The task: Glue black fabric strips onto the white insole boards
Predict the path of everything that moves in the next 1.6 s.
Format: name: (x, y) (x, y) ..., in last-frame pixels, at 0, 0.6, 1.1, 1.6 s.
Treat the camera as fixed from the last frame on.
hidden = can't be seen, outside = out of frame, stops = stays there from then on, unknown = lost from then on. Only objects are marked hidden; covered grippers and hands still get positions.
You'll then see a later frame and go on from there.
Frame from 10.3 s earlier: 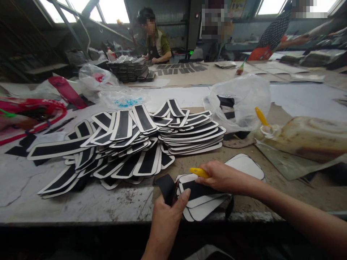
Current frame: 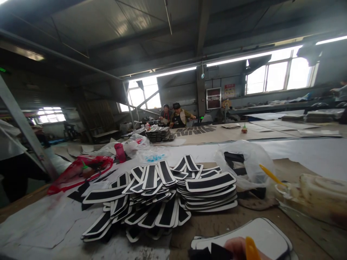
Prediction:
yellow-handled glue brush: hidden (285, 229) (232, 238) (205, 239)
black fabric strip: hidden (267, 250) outside (223, 256)
bunch of black fabric strips: hidden hidden (185, 259) (185, 250)

